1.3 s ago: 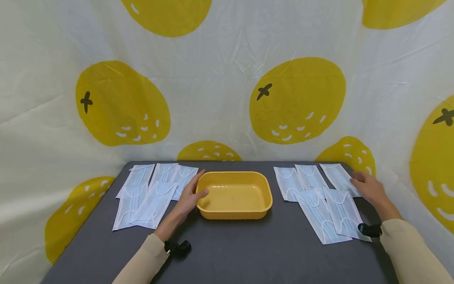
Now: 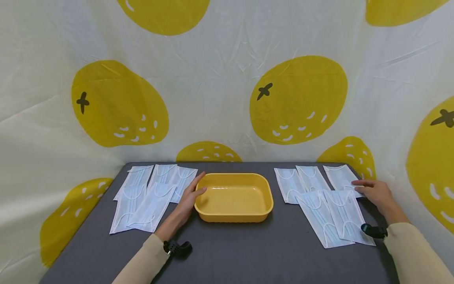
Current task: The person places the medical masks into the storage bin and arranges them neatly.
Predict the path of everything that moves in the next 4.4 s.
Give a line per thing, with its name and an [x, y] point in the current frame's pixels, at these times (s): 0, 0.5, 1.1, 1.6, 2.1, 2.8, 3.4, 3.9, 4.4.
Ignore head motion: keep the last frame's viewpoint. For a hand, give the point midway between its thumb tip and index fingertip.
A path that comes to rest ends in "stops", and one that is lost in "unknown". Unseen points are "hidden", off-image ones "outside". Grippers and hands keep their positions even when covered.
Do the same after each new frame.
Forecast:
light blue medical mask: [345, 181] [350, 175] [346, 155] [320, 145] [298, 141] [263, 142] [235, 158] [232, 180] [229, 196]
right hand: [363, 186] [368, 179] [362, 157] [336, 148] [313, 144] [279, 144] [252, 157] [244, 174] [240, 187]

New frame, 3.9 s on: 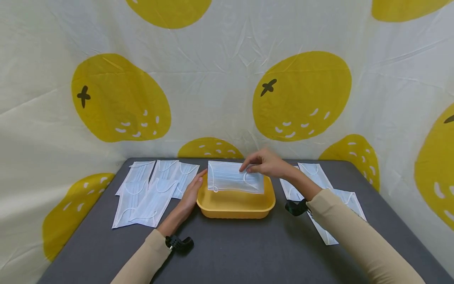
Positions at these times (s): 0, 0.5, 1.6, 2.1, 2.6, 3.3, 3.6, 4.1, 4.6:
light blue medical mask: [236, 177] [232, 193] [230, 197] stops
right hand: [248, 172] [243, 185] [239, 189] [240, 189] [243, 188] [247, 187] [246, 187] [243, 188] [241, 188]

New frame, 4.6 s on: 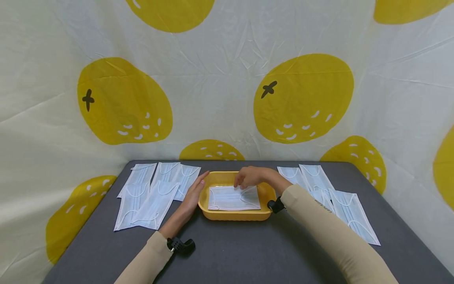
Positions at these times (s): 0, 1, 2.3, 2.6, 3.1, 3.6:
right hand: [242, 189] [257, 170] [333, 174] [345, 178] [360, 188] [365, 196]

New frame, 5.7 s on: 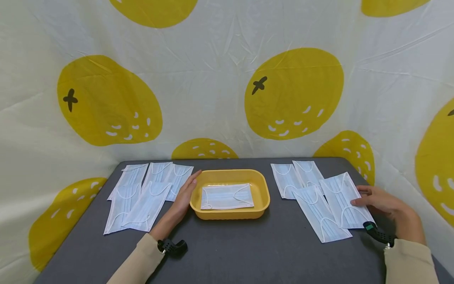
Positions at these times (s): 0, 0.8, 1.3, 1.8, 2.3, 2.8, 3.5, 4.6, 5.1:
light blue medical mask: hidden [342, 190] [337, 183] [331, 177] [322, 174] [315, 173] [303, 174] [288, 177] [281, 177]

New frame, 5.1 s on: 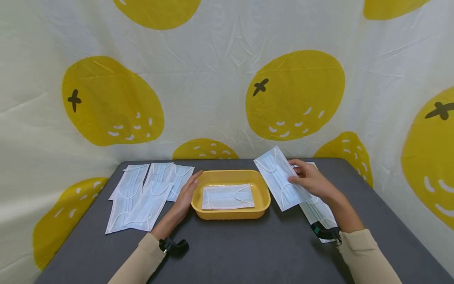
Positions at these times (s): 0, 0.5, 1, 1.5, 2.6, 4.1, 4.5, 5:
light blue medical mask: [282, 178] [273, 177] [261, 174] [250, 175] [238, 183] [230, 194] stops
right hand: [291, 173] [282, 170] [268, 166] [257, 167] [245, 177] [238, 190] [237, 189] [234, 185]

